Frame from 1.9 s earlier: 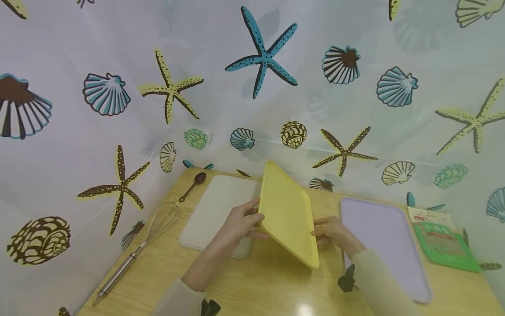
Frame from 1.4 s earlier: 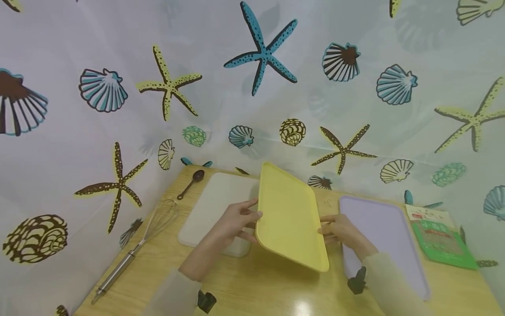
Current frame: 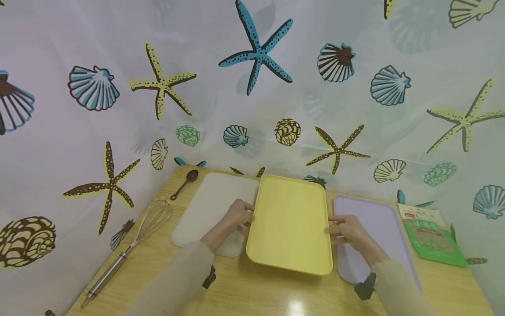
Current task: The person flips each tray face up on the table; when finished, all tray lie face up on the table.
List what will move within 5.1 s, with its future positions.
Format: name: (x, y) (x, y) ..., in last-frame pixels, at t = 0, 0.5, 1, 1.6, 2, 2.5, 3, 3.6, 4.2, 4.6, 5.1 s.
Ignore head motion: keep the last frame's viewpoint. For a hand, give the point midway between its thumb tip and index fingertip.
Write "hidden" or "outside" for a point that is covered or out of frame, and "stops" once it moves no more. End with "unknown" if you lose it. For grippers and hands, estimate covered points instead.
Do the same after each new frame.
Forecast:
left hand: (241, 208) (240, 214) (241, 215) (243, 215) (244, 214) (243, 215) (218, 204) (191, 199) (192, 199) (191, 201) (190, 202)
right hand: (306, 218) (305, 219) (307, 223) (308, 224) (309, 223) (310, 222) (300, 212) (268, 208) (243, 206) (232, 209) (230, 215)

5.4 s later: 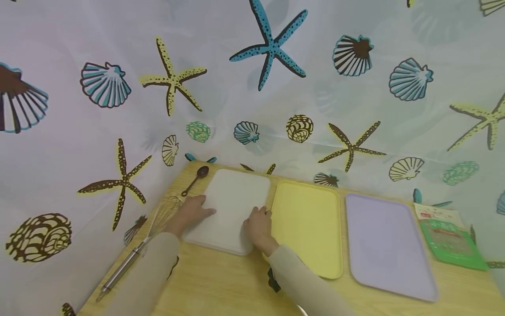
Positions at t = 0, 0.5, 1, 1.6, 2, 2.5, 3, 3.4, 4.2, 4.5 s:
white tray: (229, 211) (230, 211) (230, 211) (230, 209) (230, 206) (229, 203) (230, 201) (231, 199) (235, 198) (236, 198)
left hand: (201, 198) (202, 197) (202, 197) (202, 195) (202, 195) (203, 194) (205, 193) (207, 196) (212, 214) (212, 220)
right hand: (240, 211) (239, 207) (242, 201) (248, 201) (247, 197) (244, 191) (241, 184) (240, 179) (240, 173) (238, 172)

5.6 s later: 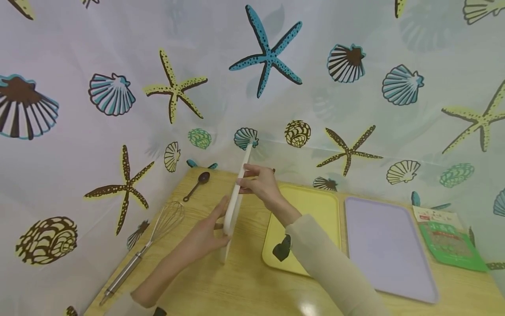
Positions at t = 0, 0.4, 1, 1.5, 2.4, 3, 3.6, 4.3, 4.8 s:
white tray: (235, 202) (234, 203) (230, 205) (227, 205) (224, 205) (220, 208) (227, 209) (226, 213) (225, 214)
left hand: (219, 210) (217, 209) (211, 205) (206, 204) (188, 199) (180, 198) (188, 190) stops
right hand: (229, 171) (225, 171) (218, 171) (227, 177) (235, 213) (236, 215) (246, 213) (249, 212) (251, 209)

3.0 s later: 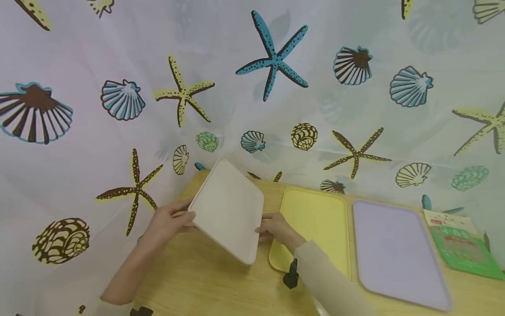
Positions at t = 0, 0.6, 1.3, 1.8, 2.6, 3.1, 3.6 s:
left hand: (188, 200) (195, 192) (196, 191) (196, 195) (197, 195) (196, 192) (196, 198)
right hand: (243, 218) (252, 215) (256, 214) (257, 212) (254, 210) (256, 210) (266, 209)

